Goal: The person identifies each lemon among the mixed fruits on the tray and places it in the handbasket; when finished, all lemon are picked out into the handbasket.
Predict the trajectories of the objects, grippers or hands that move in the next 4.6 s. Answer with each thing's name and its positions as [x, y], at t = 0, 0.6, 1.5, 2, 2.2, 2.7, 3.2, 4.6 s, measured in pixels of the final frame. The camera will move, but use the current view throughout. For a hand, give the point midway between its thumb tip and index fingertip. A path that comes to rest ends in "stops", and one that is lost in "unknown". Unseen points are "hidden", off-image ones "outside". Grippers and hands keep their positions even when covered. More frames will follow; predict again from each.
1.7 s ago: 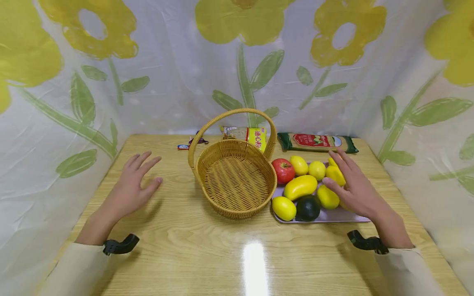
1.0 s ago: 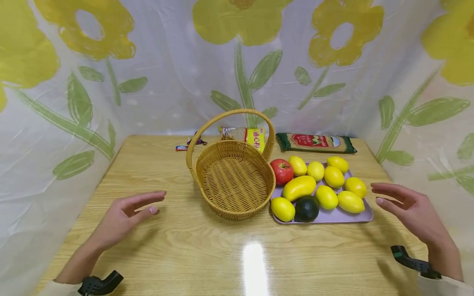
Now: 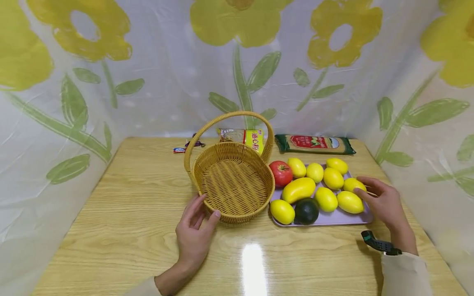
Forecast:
yellow lemon: [355, 187] [358, 159] [213, 180] stops
yellow lemon: [337, 166] [337, 166] [337, 166] [337, 166] [337, 166] [336, 165] [312, 158] [225, 192]
right hand: [347, 182] [357, 159] [254, 187] [335, 157] [337, 159] [332, 162] [308, 158] [332, 165]

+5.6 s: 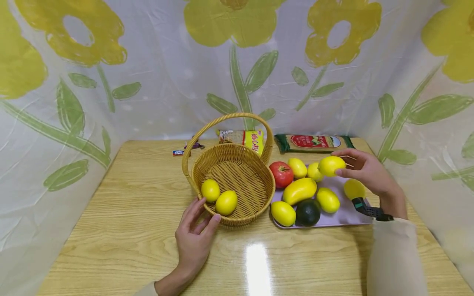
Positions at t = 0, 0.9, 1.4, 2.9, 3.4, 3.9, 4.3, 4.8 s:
yellow lemon: [332, 166] [224, 205] stops
yellow lemon: [354, 189] [354, 189] [354, 189] [239, 207] stops
yellow lemon: [315, 172] [315, 172] [315, 172] [315, 172] [315, 172] [315, 172] [316, 171] [319, 161]
right hand: [324, 165] [264, 188] [334, 176] [232, 206] [261, 184] [319, 162] [310, 167] [314, 158]

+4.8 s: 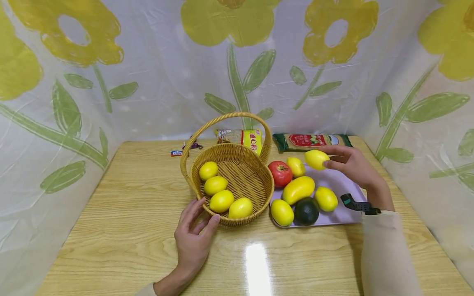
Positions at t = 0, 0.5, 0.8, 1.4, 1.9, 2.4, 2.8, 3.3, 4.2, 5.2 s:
yellow lemon: [317, 160] [272, 186] [251, 203] [233, 211] stops
yellow lemon: [326, 199] [326, 199] [326, 199] [326, 199] [326, 199] [325, 200] [331, 195] [278, 192] [241, 199] [241, 199]
right hand: [312, 157] [268, 180] [245, 197] [232, 199] [307, 179] [323, 195] [323, 190] [275, 186] [243, 185] [290, 164]

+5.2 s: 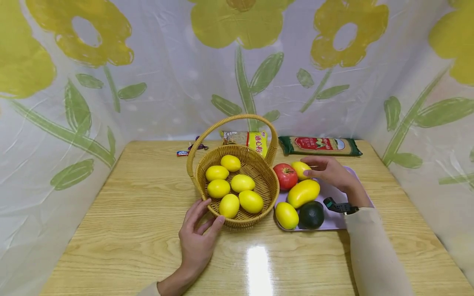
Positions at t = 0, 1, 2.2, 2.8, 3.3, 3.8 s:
yellow lemon: [301, 170] [256, 203] [243, 211] stops
yellow lemon: [287, 215] [287, 215] [287, 215] [286, 211] [286, 202] [259, 198]
right hand: [295, 166] [246, 200] [286, 214] [278, 212] [280, 200] [251, 193]

